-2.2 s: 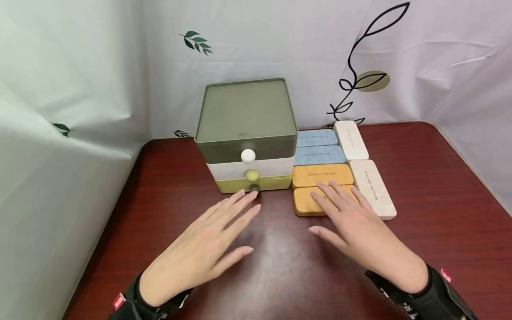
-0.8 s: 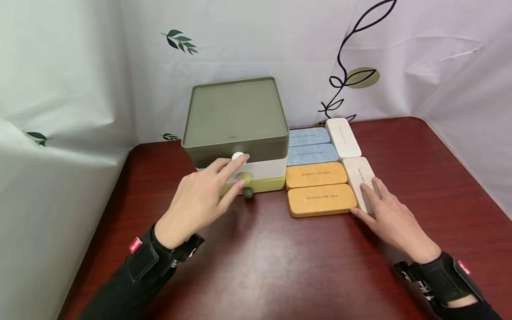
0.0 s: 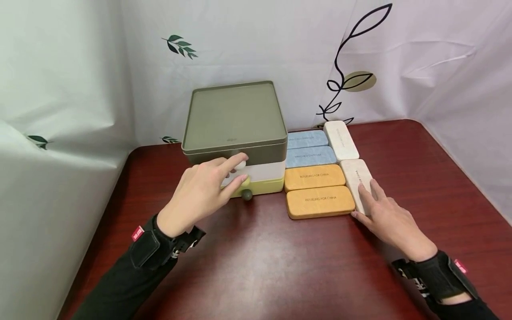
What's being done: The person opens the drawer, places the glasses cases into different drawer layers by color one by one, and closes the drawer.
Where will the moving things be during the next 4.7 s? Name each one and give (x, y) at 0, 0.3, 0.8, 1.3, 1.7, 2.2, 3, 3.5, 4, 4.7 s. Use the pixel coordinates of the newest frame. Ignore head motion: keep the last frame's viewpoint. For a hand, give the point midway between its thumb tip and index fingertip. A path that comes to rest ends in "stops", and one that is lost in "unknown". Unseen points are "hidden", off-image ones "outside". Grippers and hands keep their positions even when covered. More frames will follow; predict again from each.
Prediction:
olive green drawer with white knob: (237, 154) (237, 156) (237, 156) (237, 159) (237, 162) (236, 166) (234, 172) (233, 176) (233, 181) (232, 188)
left hand: (242, 170) (242, 173) (244, 173) (243, 177) (242, 180) (243, 189) (240, 205) (238, 212) (239, 225) (239, 239)

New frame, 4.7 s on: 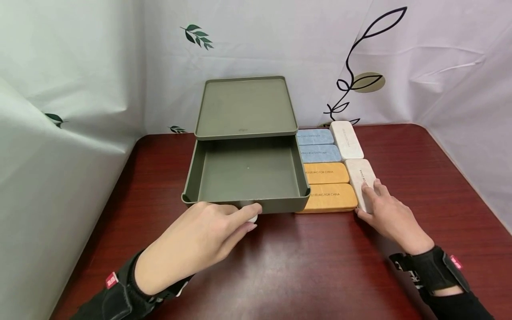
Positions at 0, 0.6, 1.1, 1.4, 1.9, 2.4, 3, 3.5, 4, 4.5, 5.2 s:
olive green drawer with white knob: (247, 174) (247, 177) (247, 180) (246, 180) (247, 181) (246, 181) (246, 181) (245, 182) (244, 182) stops
beige glasses case: (365, 186) (365, 186) (365, 186) (365, 186) (366, 184) (366, 173) (348, 164) (332, 156) (297, 151) (270, 150) (252, 163)
left hand: (250, 224) (250, 232) (250, 238) (251, 241) (249, 241) stops
right hand: (360, 200) (360, 200) (360, 200) (360, 199) (367, 196) (371, 187) (356, 185) (346, 180) (314, 171) (288, 170) (270, 181)

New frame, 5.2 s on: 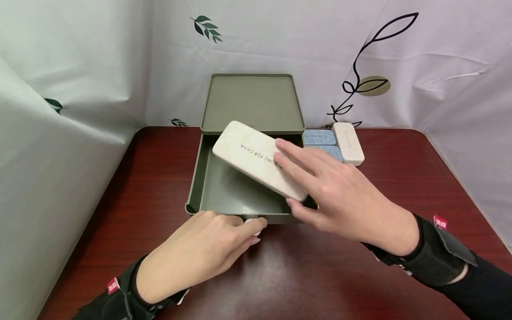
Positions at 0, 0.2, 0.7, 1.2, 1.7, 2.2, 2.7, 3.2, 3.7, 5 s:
beige glasses case: (262, 161) (254, 169) (249, 170) (249, 169) (248, 167) (248, 166) (249, 164) (250, 153) (249, 150) (248, 147)
right hand: (282, 179) (275, 183) (263, 180) (262, 179) (254, 182) (256, 173) (257, 170) (257, 157) (256, 153) (260, 154)

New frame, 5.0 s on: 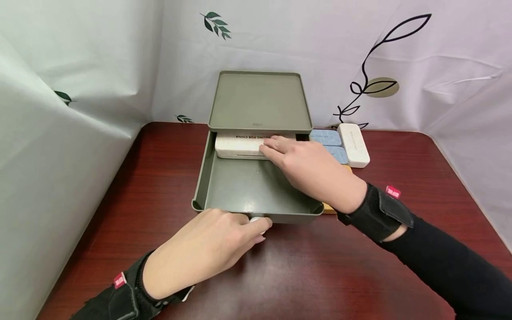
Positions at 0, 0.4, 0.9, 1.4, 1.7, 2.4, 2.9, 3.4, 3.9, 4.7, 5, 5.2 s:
white glasses case: (354, 145) (354, 145) (354, 145) (354, 145) (354, 145) (354, 145) (355, 145) (356, 145) (356, 148) (360, 157) stops
right hand: (267, 153) (292, 149) (338, 131) (360, 130) (362, 136) (357, 148) (354, 150) (354, 151) (357, 156) (362, 164) (361, 159) (360, 158)

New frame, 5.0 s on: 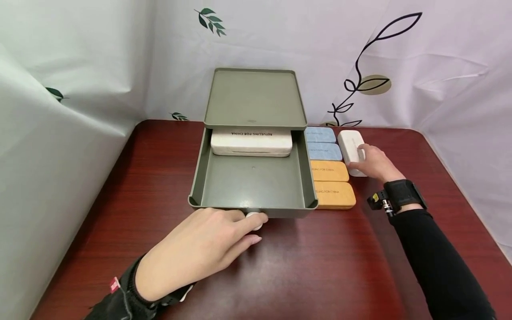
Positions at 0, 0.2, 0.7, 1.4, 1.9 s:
white glasses case: (354, 153) (353, 152) (353, 152) (359, 135) (356, 125)
right hand: (355, 155) (354, 154) (356, 153) (362, 139) (358, 130)

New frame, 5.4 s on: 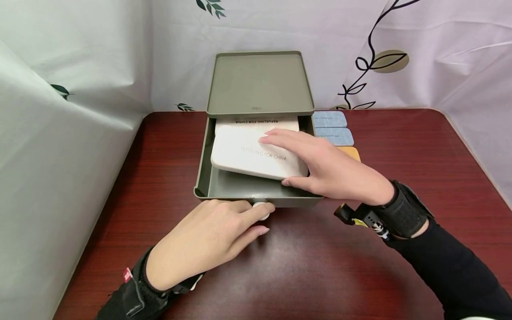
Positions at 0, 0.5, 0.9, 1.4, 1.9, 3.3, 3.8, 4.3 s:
white glasses case: (260, 156) (261, 163) stops
right hand: (270, 164) (269, 169) (271, 170) (272, 169) (268, 171) (326, 144) stops

